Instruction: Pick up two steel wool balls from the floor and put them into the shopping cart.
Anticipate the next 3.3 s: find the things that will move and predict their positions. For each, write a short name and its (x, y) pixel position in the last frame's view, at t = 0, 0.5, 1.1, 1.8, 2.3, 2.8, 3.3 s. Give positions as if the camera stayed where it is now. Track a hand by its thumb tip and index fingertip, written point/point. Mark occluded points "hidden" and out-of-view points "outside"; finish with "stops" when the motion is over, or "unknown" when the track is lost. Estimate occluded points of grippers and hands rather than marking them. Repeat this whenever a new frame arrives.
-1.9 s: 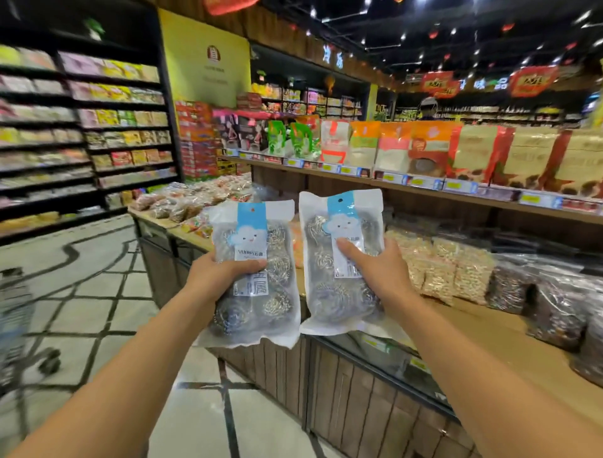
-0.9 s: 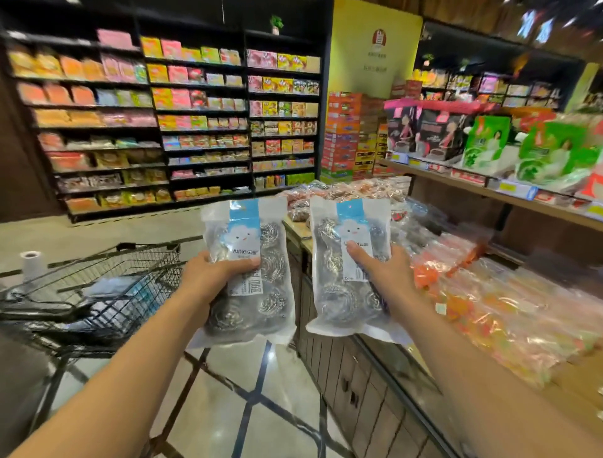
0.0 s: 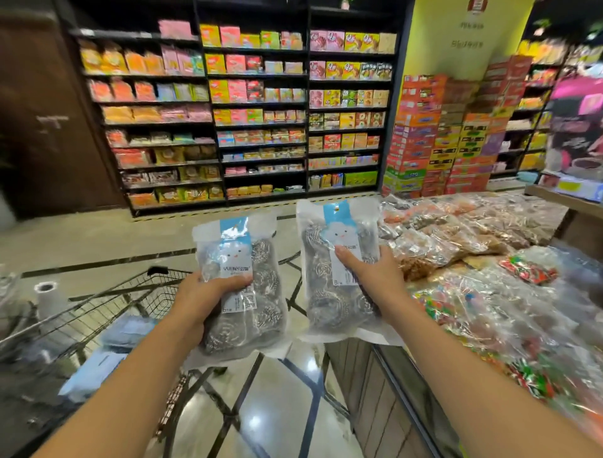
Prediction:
pack of steel wool balls: (239, 288) (190, 256) (104, 280) (85, 324) (101, 356) (105, 369) (100, 366)
pack of steel wool balls: (343, 270) (258, 238) (161, 248) (125, 279) (138, 309) (131, 331) (133, 331)
left hand: (254, 281)/(237, 274) (199, 248)/(187, 248) (109, 271)/(97, 271) (88, 314)/(72, 325) (102, 345)/(88, 363) (111, 361)/(96, 376) (104, 356)/(66, 388)
right hand: (334, 244)/(365, 241) (250, 222)/(270, 223) (147, 233)/(168, 236) (114, 270)/(126, 267) (126, 305)/(138, 299) (120, 329)/(137, 320) (122, 329)/(139, 317)

